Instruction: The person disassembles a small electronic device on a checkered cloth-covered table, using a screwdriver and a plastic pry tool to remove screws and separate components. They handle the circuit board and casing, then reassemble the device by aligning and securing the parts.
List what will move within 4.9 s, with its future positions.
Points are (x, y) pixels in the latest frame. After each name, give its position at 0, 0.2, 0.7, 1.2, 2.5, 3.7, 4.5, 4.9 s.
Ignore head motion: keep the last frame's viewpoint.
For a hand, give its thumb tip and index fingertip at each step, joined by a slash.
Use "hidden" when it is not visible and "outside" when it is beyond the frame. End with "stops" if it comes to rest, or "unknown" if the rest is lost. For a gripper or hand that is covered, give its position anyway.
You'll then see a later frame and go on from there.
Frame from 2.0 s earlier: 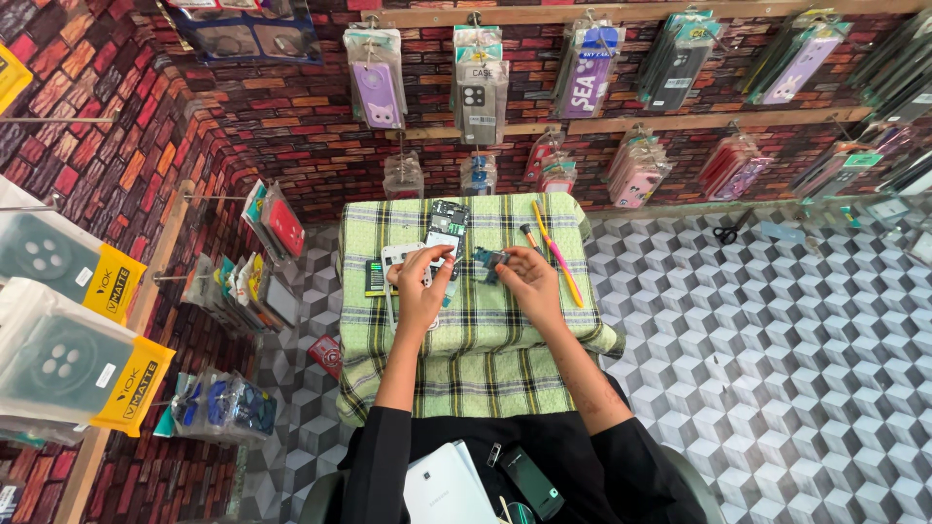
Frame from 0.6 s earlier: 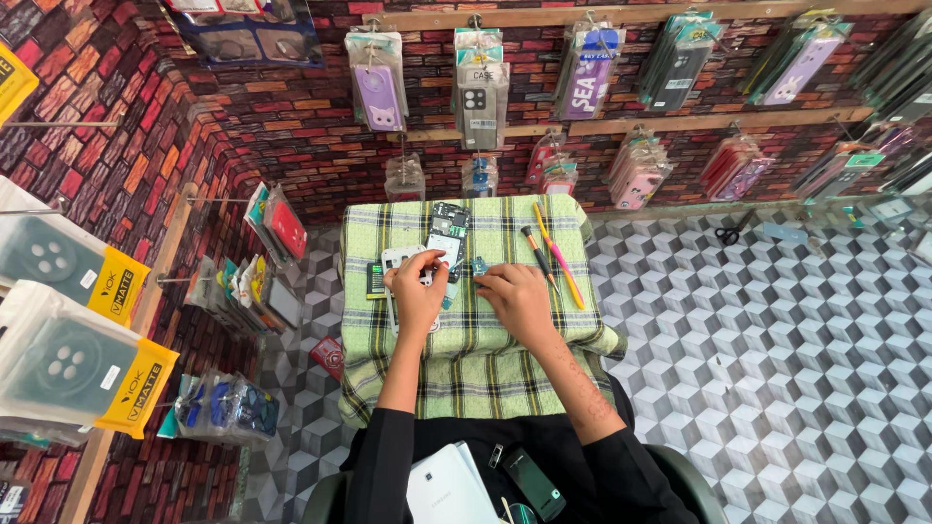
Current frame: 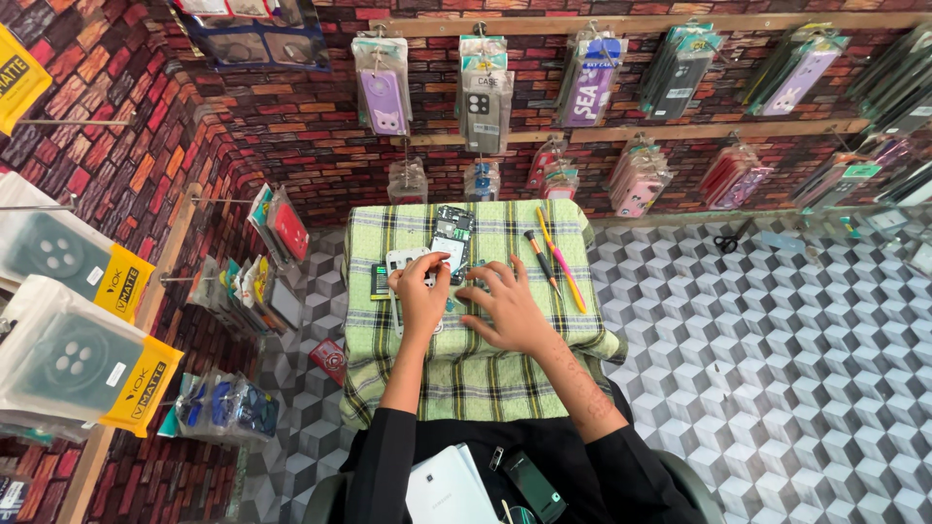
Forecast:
right hand: (462, 318)/(461, 293) (473, 316)/(472, 301) (478, 317)/(471, 298) (478, 322)/(471, 306) (501, 298)/(499, 283) (490, 319)/(493, 297) stops

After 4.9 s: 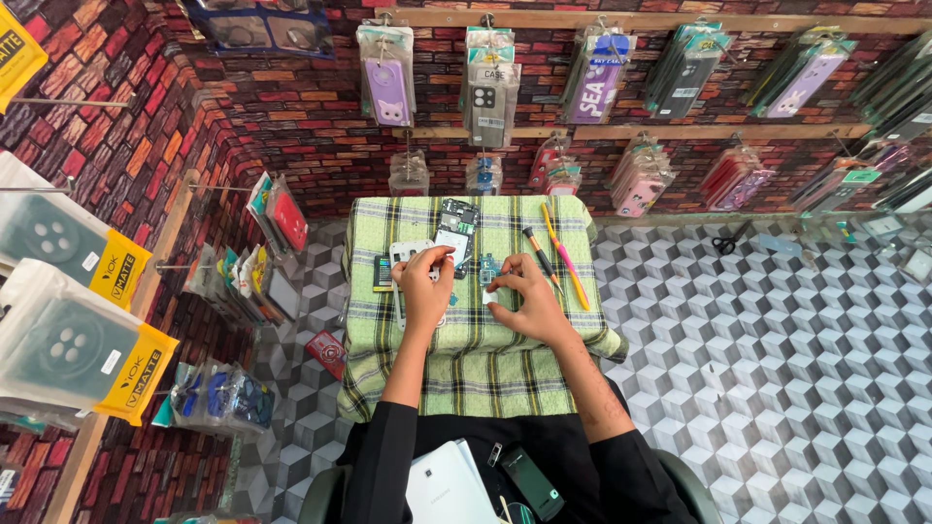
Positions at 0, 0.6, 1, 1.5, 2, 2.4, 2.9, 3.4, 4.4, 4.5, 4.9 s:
narrow teal circuit strip: (453, 298) (451, 298) (451, 298) hidden hidden hidden hidden hidden hidden hidden (463, 281)
left hand: (452, 259)/(453, 251) (450, 260)/(453, 253) (449, 259)/(451, 251) (479, 282)/(480, 273) (480, 284)/(481, 274) (481, 285)/(471, 260) (482, 288)/(473, 278) (482, 294)/(475, 286) (484, 297)/(482, 288) (485, 294)/(480, 282) (483, 284)/(478, 275)
right hand: (492, 310)/(492, 292) (485, 285)/(485, 267) (487, 282)/(486, 266) (499, 274)/(498, 260) (501, 274)/(504, 266) (492, 282)/(503, 268) (491, 284)/(505, 269) (494, 289)/(507, 280) (502, 289)/(500, 280) (495, 287)/(498, 279) (494, 288)/(500, 271)

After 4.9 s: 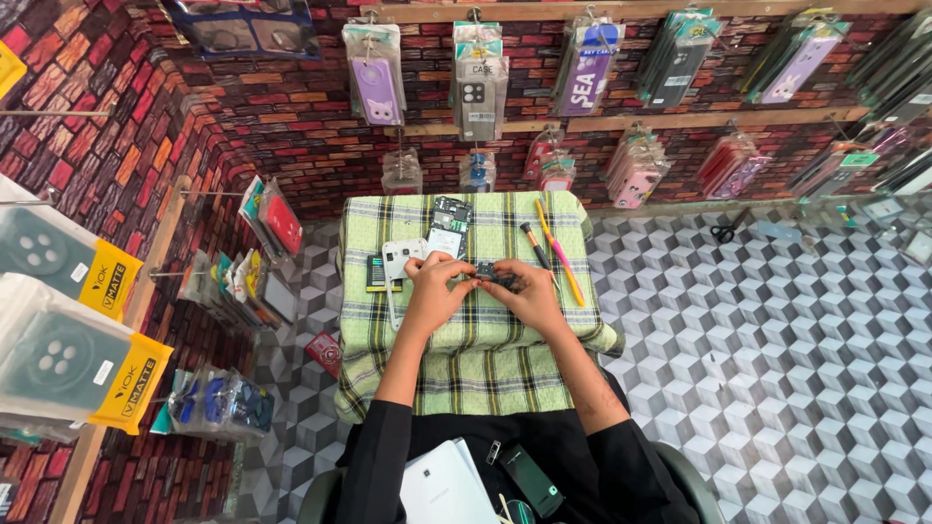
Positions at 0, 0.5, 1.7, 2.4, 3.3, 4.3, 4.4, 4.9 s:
blue main circuit board: (494, 275) (489, 280) (491, 274) (503, 267) (507, 264) (513, 252) stops
black phone chassis: (447, 230) (447, 230) (447, 230) (448, 230) (449, 233) (461, 271) stops
white phone back frame: (399, 268) (399, 268) (399, 268) (397, 275) (379, 278) stops
yellow and pink toothbrush: (559, 253) (559, 253) (559, 253) (559, 253) (559, 253) (545, 250) (548, 247) (508, 254)
narrow teal circuit strip: (457, 279) hidden hidden (478, 251) (480, 256) (495, 253) stops
left hand: (477, 283)/(472, 274) (468, 284)/(465, 278) (449, 255)/(448, 253) (475, 262)/(455, 240) (462, 262)/(436, 227) (479, 276)/(451, 234) (482, 277)/(453, 232) (484, 278)/(436, 224)
right hand: (488, 286)/(494, 269) (478, 290)/(484, 272) (468, 288)/(486, 254) (504, 260)/(503, 245) (491, 270)/(495, 250) (542, 271)/(556, 235) (543, 269)/(555, 236) (505, 263)/(498, 247)

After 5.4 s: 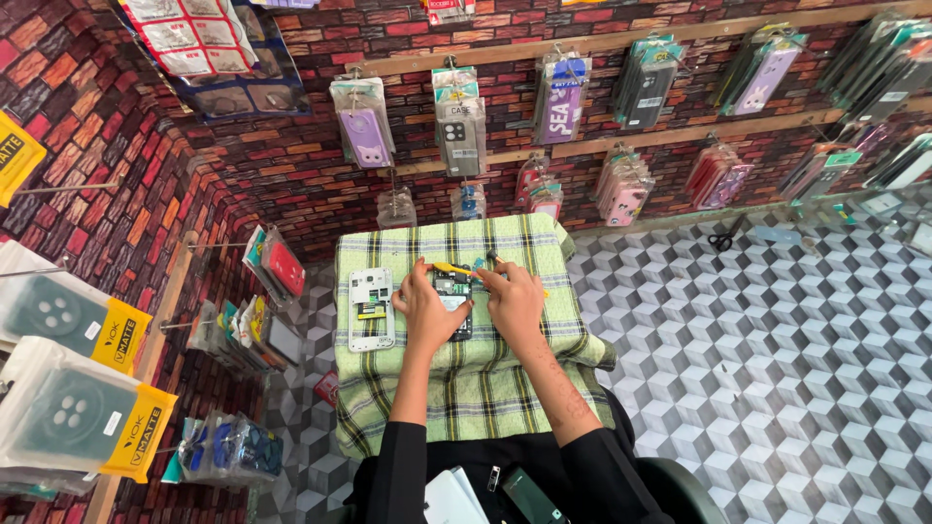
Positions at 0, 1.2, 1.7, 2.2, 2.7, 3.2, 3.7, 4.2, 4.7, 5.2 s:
yellow and pink toothbrush: (491, 279) (497, 285) (507, 279) (513, 281) (505, 296) (486, 288) (504, 292) (517, 320) (489, 332) (530, 267)
left hand: (471, 305)/(421, 259) (468, 302)/(426, 266) (465, 302)/(423, 266) (463, 301)/(422, 265) (458, 306)/(418, 262) (458, 304)/(413, 262) (460, 303)/(411, 262) (449, 295)/(417, 266) stops
right hand: (493, 285)/(481, 272) (495, 284)/(487, 278) (507, 281)/(497, 270) (514, 283)/(503, 272) (504, 293)/(496, 291) (484, 289)/(476, 281) (503, 294)/(496, 289) (517, 322)/(508, 318) (503, 338)/(481, 330) (535, 274)/(530, 265)

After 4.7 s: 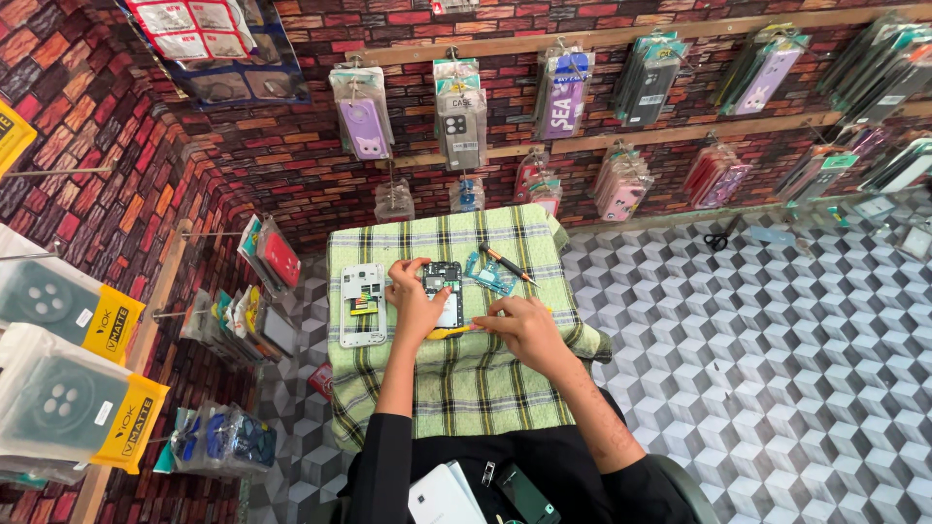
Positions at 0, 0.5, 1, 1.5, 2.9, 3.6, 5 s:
blue main circuit board: (492, 272) (492, 272) (492, 272) (492, 272) (492, 272) (480, 281) (477, 289)
yellow and pink toothbrush: (486, 325) (528, 260) (533, 270) stops
narrow teal circuit strip: (472, 271) (472, 271) (472, 271) (474, 302) (462, 321) (448, 332) (448, 332)
left hand: (448, 289)/(414, 260) (451, 286)/(409, 256) (442, 278)/(406, 257) (439, 287)/(406, 254) (464, 325)/(429, 251) (470, 317)/(432, 255) (466, 296)/(444, 263)
right hand: (499, 331)/(478, 323) (533, 268)/(528, 258) (493, 285)/(495, 283) (482, 298)/(477, 294) (477, 295)/(472, 283) (483, 294)/(489, 272) (497, 290)/(505, 270)

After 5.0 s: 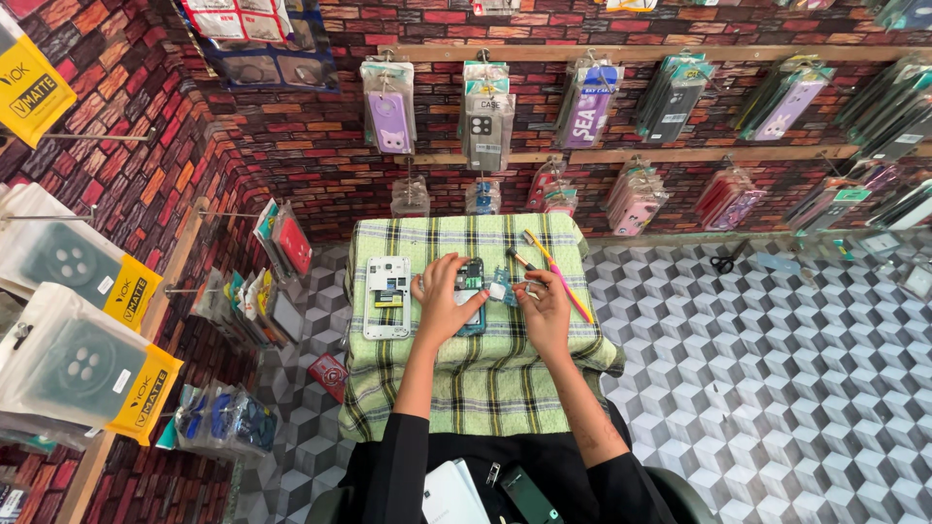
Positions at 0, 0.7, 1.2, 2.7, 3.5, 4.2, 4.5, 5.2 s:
blue main circuit board: (502, 290) (469, 282) (462, 274) (464, 275) (468, 276) (474, 273) (472, 267) (469, 265)
left hand: (487, 297)/(467, 262) (470, 287)/(466, 288) (428, 264)/(429, 245) (449, 279)/(433, 253) (486, 341)/(467, 253) (493, 337)/(473, 253) (490, 306)/(457, 260) (455, 287)/(458, 271)
right hand: (519, 293)/(529, 273) (501, 300)/(506, 283) (487, 274)/(490, 261) (487, 277)/(487, 262) (482, 311)/(485, 279) (497, 286)/(494, 274) (507, 282)/(495, 268) (504, 280)/(491, 271)

